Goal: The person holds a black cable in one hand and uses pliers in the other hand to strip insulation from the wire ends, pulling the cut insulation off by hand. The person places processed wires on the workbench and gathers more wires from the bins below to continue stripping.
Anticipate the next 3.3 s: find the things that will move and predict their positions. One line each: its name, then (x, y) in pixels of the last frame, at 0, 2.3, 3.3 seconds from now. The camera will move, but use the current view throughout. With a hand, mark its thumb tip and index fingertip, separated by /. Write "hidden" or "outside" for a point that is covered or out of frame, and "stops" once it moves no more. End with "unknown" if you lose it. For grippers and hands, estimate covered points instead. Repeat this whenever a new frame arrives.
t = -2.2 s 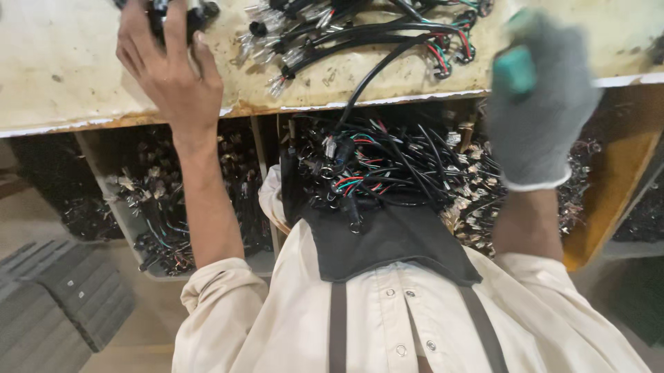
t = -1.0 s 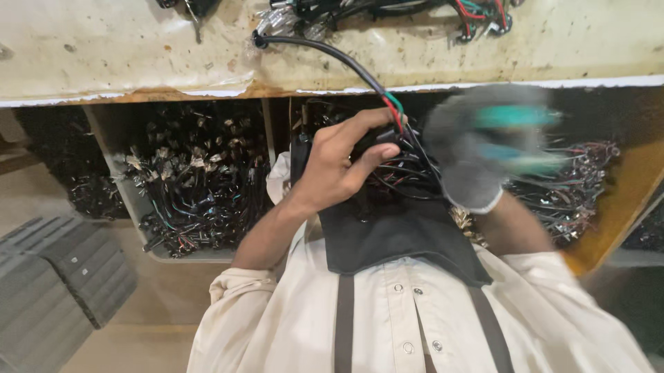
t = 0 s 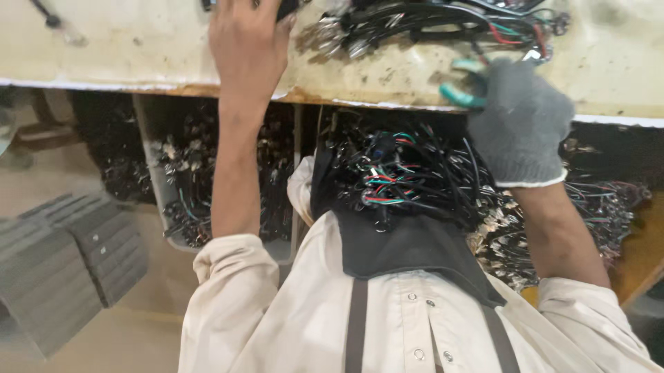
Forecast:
green-handled pliers: (469, 83) (508, 83) (500, 118)
black cable with colored wires: hidden (446, 20) (407, 57)
right hand: (466, 85)/(491, 83) (502, 84)/(517, 74) (448, 135)/(459, 116)

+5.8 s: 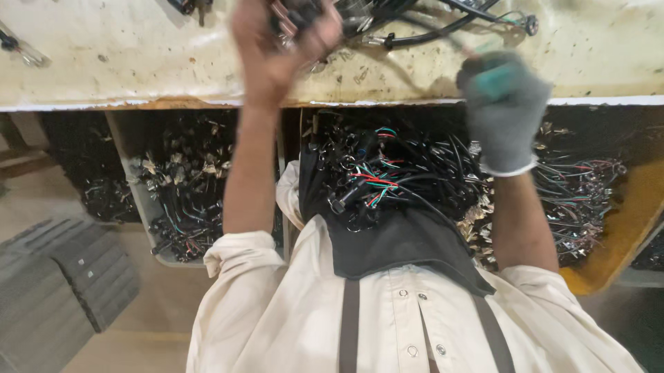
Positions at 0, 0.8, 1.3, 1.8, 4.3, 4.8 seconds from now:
green-handled pliers: (495, 78) (571, 155) (502, 45) (496, 73) hidden (493, 62)
black cable with colored wires: (420, 25) (336, 81) (457, 197) hidden hidden hidden
black cable with colored wires: hidden hidden hidden (426, 20) (443, 248) hidden
black cylindrical switch: (299, 18) (372, 142) hidden hidden hidden hidden
black cylindrical switch: hidden hidden hidden hidden (371, 157) (374, 171)
left hand: (326, 27)/(303, 2) (383, 149)/(391, 127) (375, 180)/(388, 131) outside (358, 192)/(380, 168) unknown
right hand: (464, 71)/(476, 63) (429, 143)/(441, 133) (490, 45)/(506, 38) (486, 68)/(504, 64) unknown

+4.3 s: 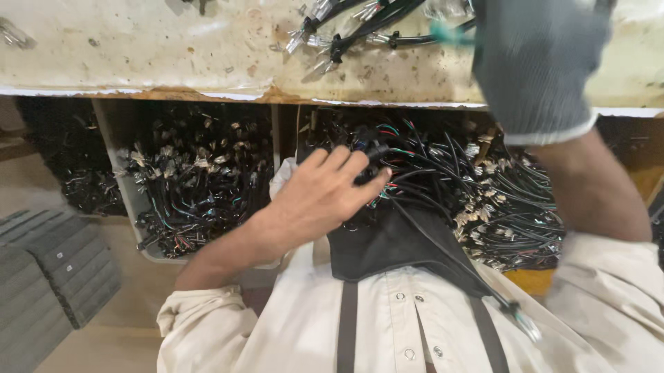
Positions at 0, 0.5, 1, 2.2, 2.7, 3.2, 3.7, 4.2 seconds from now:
green-handled pliers: hidden (499, 68) (462, 111) (555, 70) (495, 35) (462, 62) (436, 84) (454, 139)
black cable with colored wires: hidden (425, 30) (409, 28) (422, 69) hidden hidden hidden hidden
black cable with colored wires: hidden hidden hidden hidden hidden hidden (344, 74) (327, 97)
black cylindrical switch: (371, 157) (374, 172) (374, 172) hidden hidden hidden hidden hidden
black cylindrical switch: hidden hidden hidden hidden hidden outside (383, 90) (389, 133)

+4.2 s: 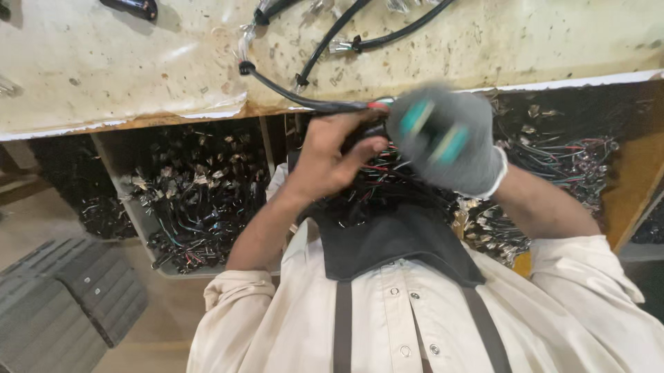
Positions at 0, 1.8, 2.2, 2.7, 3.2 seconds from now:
green-handled pliers: (433, 131) (428, 80) (499, 34) (465, 103) (586, 119)
black cable with colored wires: (306, 103) (402, 197) hidden hidden hidden
black cable with colored wires: hidden (346, 36) (357, 24) (336, 52) (334, 80)
black cylindrical switch: hidden outside (381, 120) (389, 132) (375, 158)
left hand: (379, 139)/(380, 109) outside (358, 128)/(379, 94) (387, 146)/(395, 114) (399, 173)/(401, 133)
right hand: (392, 141)/(396, 126) (434, 81)/(454, 73) (453, 66)/(454, 59) (407, 124)/(411, 105) (398, 110)/(406, 99)

